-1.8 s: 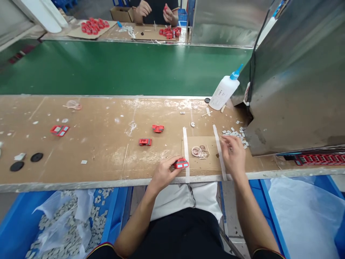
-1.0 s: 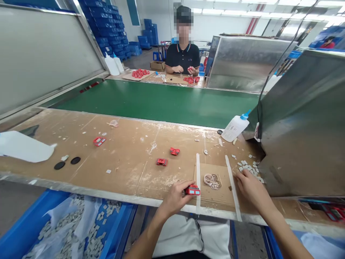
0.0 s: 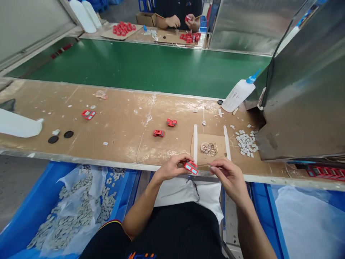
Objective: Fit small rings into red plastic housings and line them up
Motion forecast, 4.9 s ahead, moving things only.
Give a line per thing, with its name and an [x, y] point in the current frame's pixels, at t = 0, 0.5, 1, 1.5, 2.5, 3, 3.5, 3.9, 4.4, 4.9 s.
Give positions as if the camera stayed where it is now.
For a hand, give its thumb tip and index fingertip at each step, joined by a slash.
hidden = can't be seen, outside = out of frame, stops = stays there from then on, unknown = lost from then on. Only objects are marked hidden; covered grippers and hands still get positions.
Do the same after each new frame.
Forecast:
red plastic toy car housing: [190, 167] [191, 170] [190, 167] [203, 169] [203, 178] [323, 178] hidden hidden hidden hidden
red plastic toy car housing: [158, 133] [158, 133] [158, 133] [158, 133] [158, 133] [161, 133] [170, 138] [180, 149] [184, 155] [188, 158]
small gray plastic insert: [210, 165] [195, 167] [195, 168] hidden hidden hidden hidden hidden hidden hidden
left hand: [192, 172]/[194, 163] [190, 170]/[196, 165] [190, 167]/[193, 166] [199, 171]/[201, 171] [205, 184]/[211, 175] [162, 137]/[165, 130] [171, 138]/[167, 129] [180, 149]/[184, 144] [187, 159]/[187, 151] [189, 161]/[190, 156]
right hand: [212, 166]/[209, 167] [196, 164]/[195, 169] [195, 169]/[192, 167] [200, 173]/[198, 163] [204, 180]/[204, 186] [321, 166]/[309, 174] [283, 181]/[277, 179] [209, 152]/[208, 148] [211, 142]/[207, 146] [218, 143]/[214, 146]

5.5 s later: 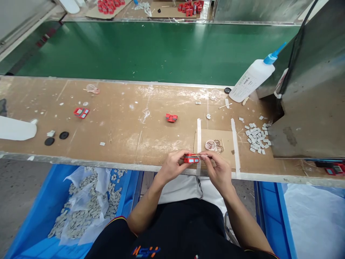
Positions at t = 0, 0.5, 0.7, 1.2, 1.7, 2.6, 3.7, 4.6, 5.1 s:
red plastic toy car housing: [191, 159] [191, 159] [191, 159] [191, 160] [190, 161] [190, 160] [189, 171] [191, 177] [199, 206]
thin wooden glue stick: [197, 155] [197, 155] [218, 146] [214, 146] stops
small gray plastic insert: hidden hidden hidden hidden hidden [235, 131] [194, 167] hidden hidden
left hand: [193, 161]/[193, 157] [191, 162]/[193, 158] [190, 162]/[193, 157] [191, 162]/[192, 158] [190, 163]/[191, 158] [190, 163]/[192, 153] [189, 170]/[197, 163] [192, 179]/[196, 173] [194, 200]/[195, 202]
right hand: [203, 154]/[197, 156] [202, 156]/[197, 158] [224, 146]/[218, 148] [242, 134]/[237, 129] [251, 123]/[247, 123] [238, 137]/[232, 135] [196, 165]/[194, 168] [197, 178]/[195, 166] [197, 200]/[195, 191]

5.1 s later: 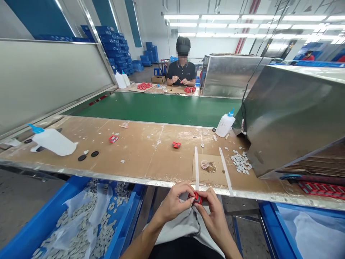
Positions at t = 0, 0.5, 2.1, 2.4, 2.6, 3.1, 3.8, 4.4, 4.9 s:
red plastic toy car housing: [176, 145] [176, 145] [176, 145] [178, 145] [178, 151] [185, 163] [192, 174] stops
thin wooden glue stick: [208, 166] [208, 166] [208, 166] [208, 166] [208, 166] [206, 164] [211, 163] [199, 171] [197, 169]
left hand: [194, 199]/[195, 201] [195, 202]/[194, 190] [174, 154]/[175, 150] [177, 147]/[181, 144] [178, 147]/[178, 145] [189, 165]/[187, 162] [195, 176]/[194, 172] stops

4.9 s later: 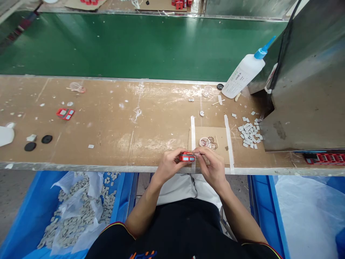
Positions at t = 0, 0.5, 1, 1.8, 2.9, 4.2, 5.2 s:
red plastic toy car housing: [187, 157] [187, 158] [185, 158] [186, 159] [200, 210] [210, 171] [204, 183]
thin wooden glue stick: [193, 153] [205, 142] [208, 144] stops
small gray plastic insert: hidden hidden hidden [235, 129] [206, 201] [207, 168] [202, 182]
left hand: [192, 161]/[189, 156] [190, 162]/[189, 156] [188, 162]/[189, 152] [187, 165]/[190, 152] [201, 207]/[206, 190] [204, 171]/[205, 172] [205, 188]/[212, 178]
right hand: [198, 154]/[191, 156] [209, 142]/[204, 141] [240, 128]/[236, 131] [238, 129]/[232, 130] [210, 202]/[206, 206] [206, 174]/[206, 167] [208, 184]/[206, 186]

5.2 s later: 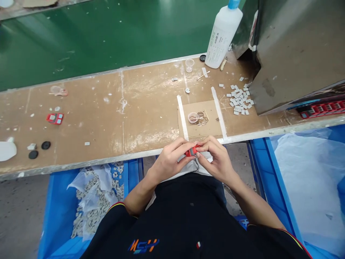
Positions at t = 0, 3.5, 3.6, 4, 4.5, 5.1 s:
red plastic toy car housing: hidden hidden [308, 173] [147, 121] [146, 148] [181, 137]
red plastic toy car housing: hidden hidden [322, 158] [153, 111] [136, 104] [136, 104]
left hand: [195, 156]/[200, 146] [183, 141]/[187, 145] [177, 140]/[182, 143] [131, 139]/[138, 138] [141, 149]/[153, 135] [183, 139]/[183, 133]

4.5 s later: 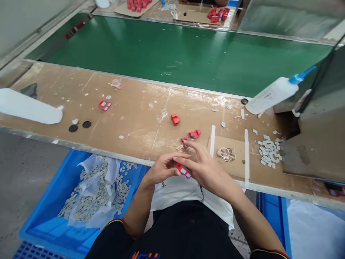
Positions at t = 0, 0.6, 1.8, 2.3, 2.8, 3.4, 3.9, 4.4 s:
red plastic toy car housing: [183, 170] [209, 166] [209, 165] [209, 166] [207, 164] [209, 166] [211, 177] [211, 178]
thin wooden glue stick: [225, 153] [225, 155] [221, 162] [215, 164] [233, 155] [226, 153] stops
small gray plastic insert: hidden hidden hidden hidden hidden hidden [270, 164] [218, 175]
left hand: [184, 172]/[189, 158] [211, 170]/[211, 163] [208, 167]/[211, 162] [208, 168]/[211, 164] [210, 169]/[209, 163] [212, 172]/[210, 163] [211, 180]/[216, 168] [209, 178]/[214, 173]
right hand: [191, 165]/[175, 157] [231, 156]/[227, 154] [228, 162]/[225, 160] [223, 162]/[216, 162] [242, 156]/[236, 155] [260, 143]/[255, 141] [268, 166]/[260, 162] [221, 176]/[217, 176]

